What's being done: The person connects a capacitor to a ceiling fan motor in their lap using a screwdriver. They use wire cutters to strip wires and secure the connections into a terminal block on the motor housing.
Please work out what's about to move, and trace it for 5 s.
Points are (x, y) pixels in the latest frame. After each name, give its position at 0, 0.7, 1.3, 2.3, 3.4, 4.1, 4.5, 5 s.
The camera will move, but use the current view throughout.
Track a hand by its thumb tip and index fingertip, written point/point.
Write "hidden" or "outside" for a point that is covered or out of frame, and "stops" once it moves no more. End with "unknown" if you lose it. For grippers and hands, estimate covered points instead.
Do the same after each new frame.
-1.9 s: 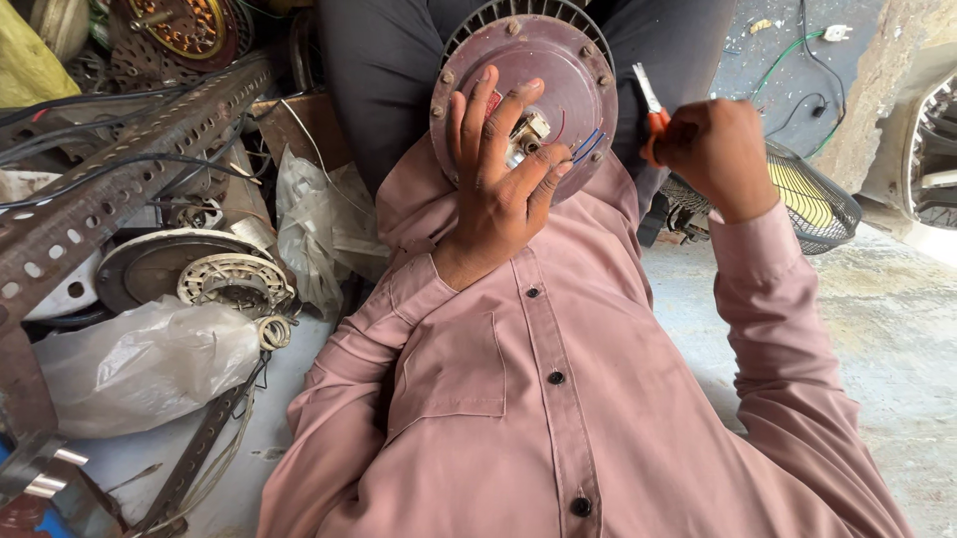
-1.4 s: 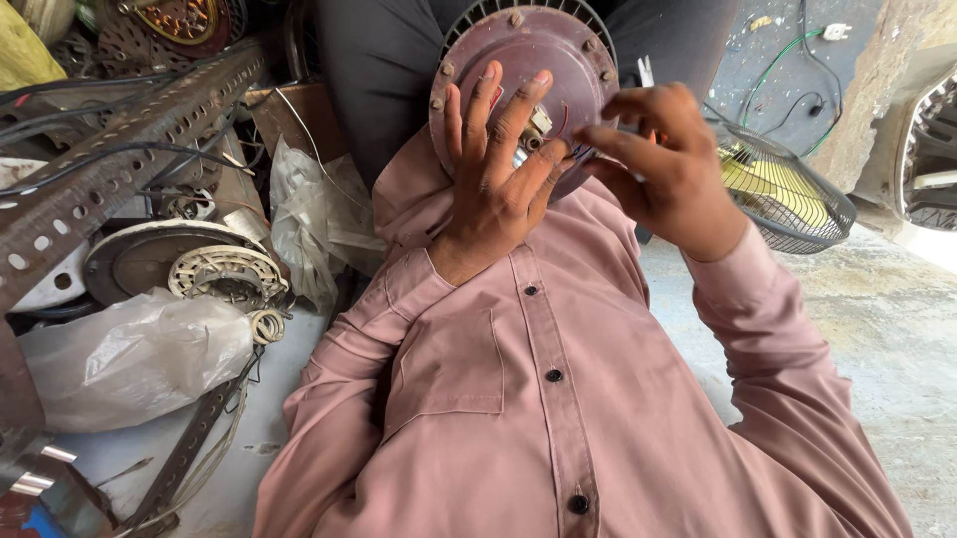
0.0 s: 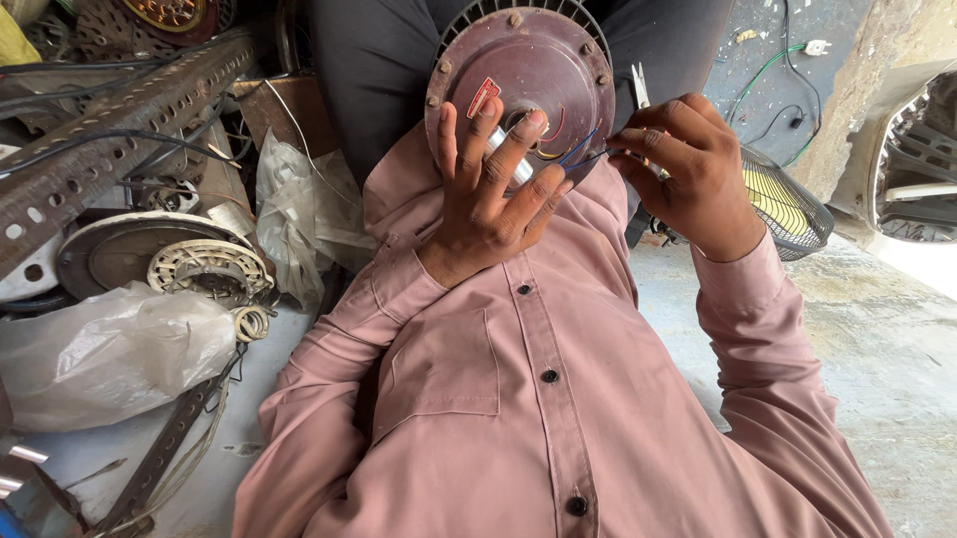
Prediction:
thin blue and black wires: (586, 157) (578, 171) (578, 176) (566, 162) (572, 166) (568, 165) (571, 165) (577, 156)
left hand: (560, 182)/(556, 170) (567, 220)/(567, 200) (576, 215)/(570, 194) (559, 168)/(543, 179) (559, 174)/(546, 175) (551, 177)/(548, 170) (557, 186)/(553, 165) (562, 173)/(560, 161)
right hand: (615, 157)/(614, 143) (592, 217)/(600, 210) (597, 193)/(606, 187) (583, 163)/(583, 149) (586, 169)/(588, 157) (580, 173)/(575, 165) (584, 165)/(579, 159) (585, 158)/(588, 151)

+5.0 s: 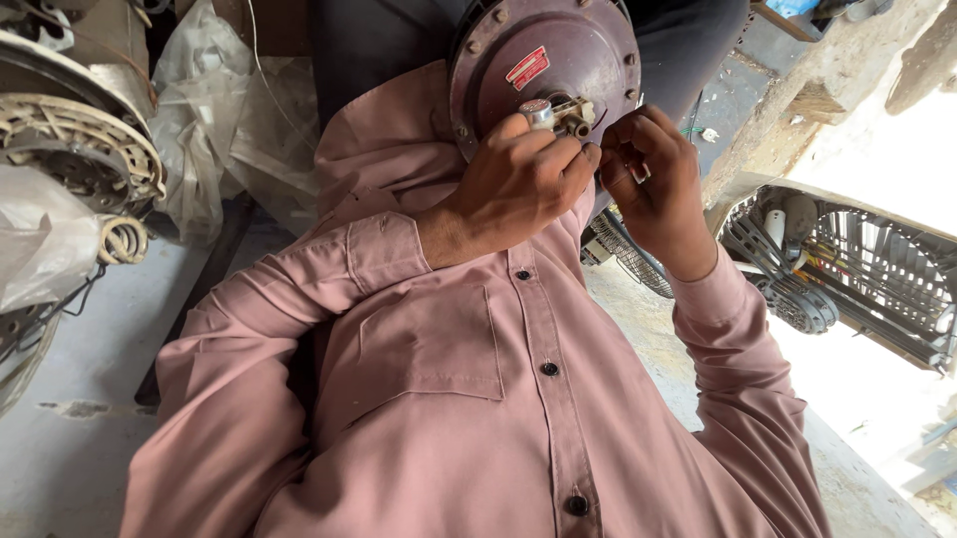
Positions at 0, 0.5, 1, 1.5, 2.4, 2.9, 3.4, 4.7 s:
thin blue and black wires: (601, 149) (602, 158) (611, 153) (628, 157) (624, 154) stops
left hand: (584, 161)/(586, 148) (578, 159)/(581, 155) (596, 164)/(591, 165) (607, 158)/(587, 172) (605, 158)/(599, 161) stops
right hand: (605, 155)/(608, 149) (600, 161)/(605, 153) (618, 161)/(620, 147) (657, 148)/(664, 133) (635, 159)/(635, 135) (623, 168)/(611, 174) (613, 169)/(615, 177) (614, 158)/(610, 152)

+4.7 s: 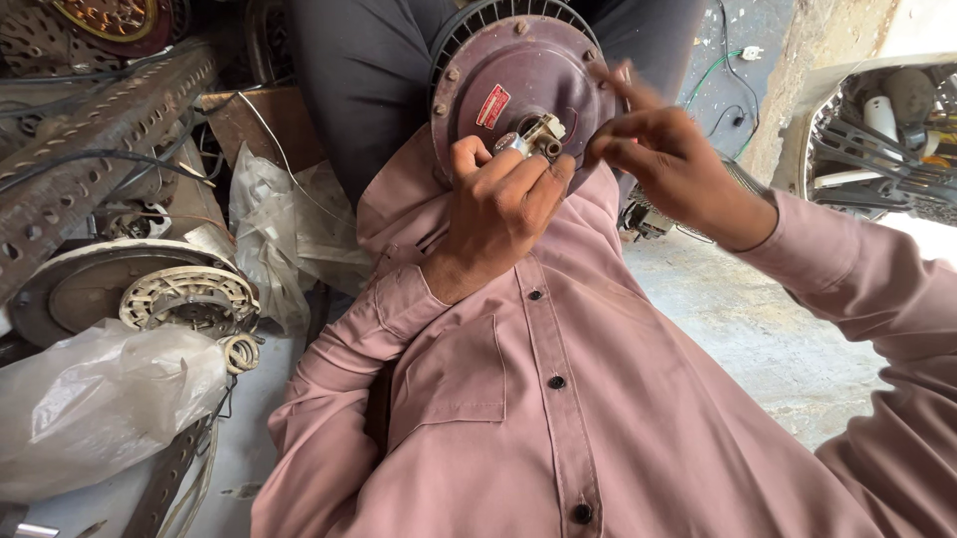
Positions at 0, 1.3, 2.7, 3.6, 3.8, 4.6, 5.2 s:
thin blue and black wires: (579, 161) (607, 170) (584, 168) (572, 162) (571, 162) (580, 159) (582, 154)
left hand: (565, 170)/(564, 169) (603, 178)/(597, 160) (571, 170)/(546, 186) (571, 182)/(544, 193) (571, 177)/(548, 186) (573, 172)/(564, 160) (574, 166)/(572, 156)
right hand: (575, 163)/(574, 157) (620, 183)/(617, 166) (580, 164)/(593, 161) (579, 167)/(583, 167) (577, 168)/(581, 170) (586, 166)/(593, 162) (582, 167)/(593, 157)

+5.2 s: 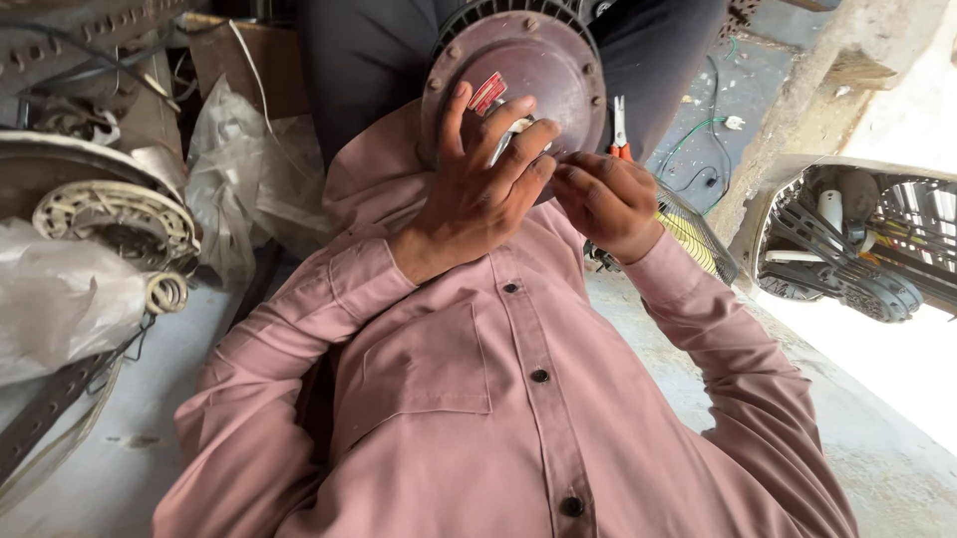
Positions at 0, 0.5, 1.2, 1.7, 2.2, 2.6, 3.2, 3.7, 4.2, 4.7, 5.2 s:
maroon ceiling fan motor: (513, 93) (528, 92) (526, 96) stops
thin blue and black wires: (555, 160) (556, 162) (556, 156) (560, 170) (556, 174) (554, 178) (551, 183) (550, 183) stops
left hand: (544, 169)/(545, 160) (553, 169)/(549, 163) (546, 173)/(545, 167) (552, 173)/(550, 166) (543, 174)/(546, 170) (545, 174)/(544, 170) (543, 178)/(543, 171) (542, 178)/(544, 170) (543, 200)/(529, 182) (541, 176)/(538, 173) (540, 175)/(537, 172)
right hand: (553, 174)/(565, 164) (560, 192)/(556, 181) (561, 200)/(572, 176) (570, 198)/(566, 177) (571, 194)/(570, 183) (565, 201)/(562, 186) (557, 187)/(554, 192) (556, 195)/(554, 193) (565, 163)/(564, 144) (557, 190)/(551, 182) (545, 189)/(544, 192)

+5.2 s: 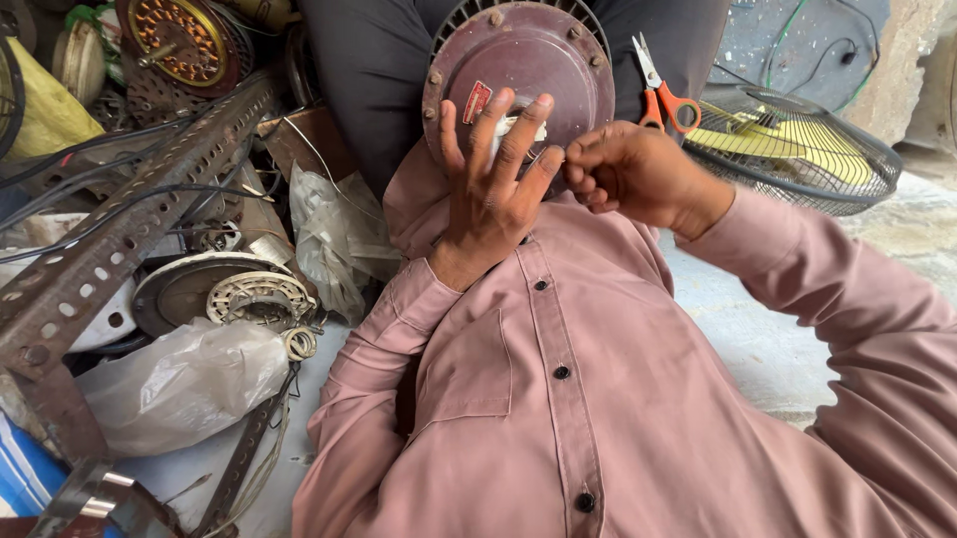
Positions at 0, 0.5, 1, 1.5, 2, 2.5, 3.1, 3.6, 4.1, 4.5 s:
blue-handled screwdriver: hidden hidden hidden hidden hidden hidden hidden hidden outside (629, 147)
thin blue and black wires: (564, 155) (565, 157) (565, 153) (572, 149) (570, 151) (565, 153) (543, 163) (535, 172) stops
right hand: (570, 163)/(572, 165) (576, 171)/(576, 173) (579, 159)/(578, 157) (580, 156)/(589, 144) (576, 156)/(587, 147) (569, 153)/(579, 146) unknown

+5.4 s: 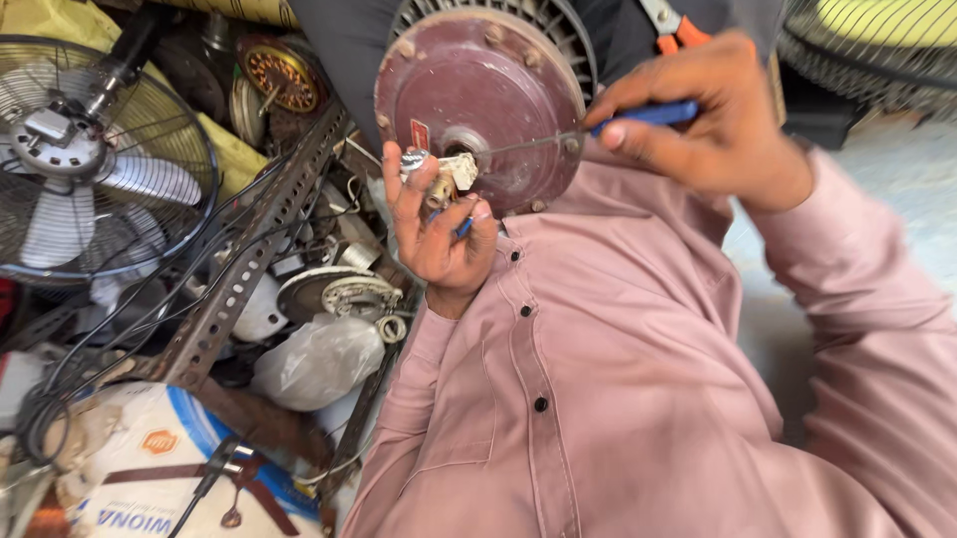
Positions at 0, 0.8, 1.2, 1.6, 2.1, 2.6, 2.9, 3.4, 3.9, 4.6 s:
maroon ceiling fan motor: (481, 108) (488, 110) (490, 103) (485, 108) (487, 103) (486, 97) (488, 95) (476, 98) (446, 120) (442, 130)
blue-handled screwdriver: (592, 130) (581, 176) (630, 122) (613, 132) (599, 115) (578, 140) (576, 135) (583, 150) (560, 161) (559, 174)
thin blue and black wires: (464, 226) (453, 231) (452, 232) (449, 235) (451, 225) (450, 230) (452, 223) (467, 217) (460, 203) (431, 213)
left hand: (486, 204)/(474, 198) (470, 207)/(456, 201) (462, 207)/(452, 205) (457, 210)/(449, 209) (459, 195)/(450, 194) (464, 204)/(458, 203) (471, 200)/(461, 199) (492, 222)/(460, 199) (495, 210)/(482, 187) (462, 217)/(460, 200)
right hand: (605, 134)/(605, 118) (606, 186)/(592, 169) (665, 138)/(654, 118) (637, 149)/(627, 125) (632, 134)/(616, 104) (615, 153)/(604, 123) (618, 144)/(605, 122) (612, 149)/(608, 128) (578, 177)/(569, 147) (570, 164)/(563, 144)

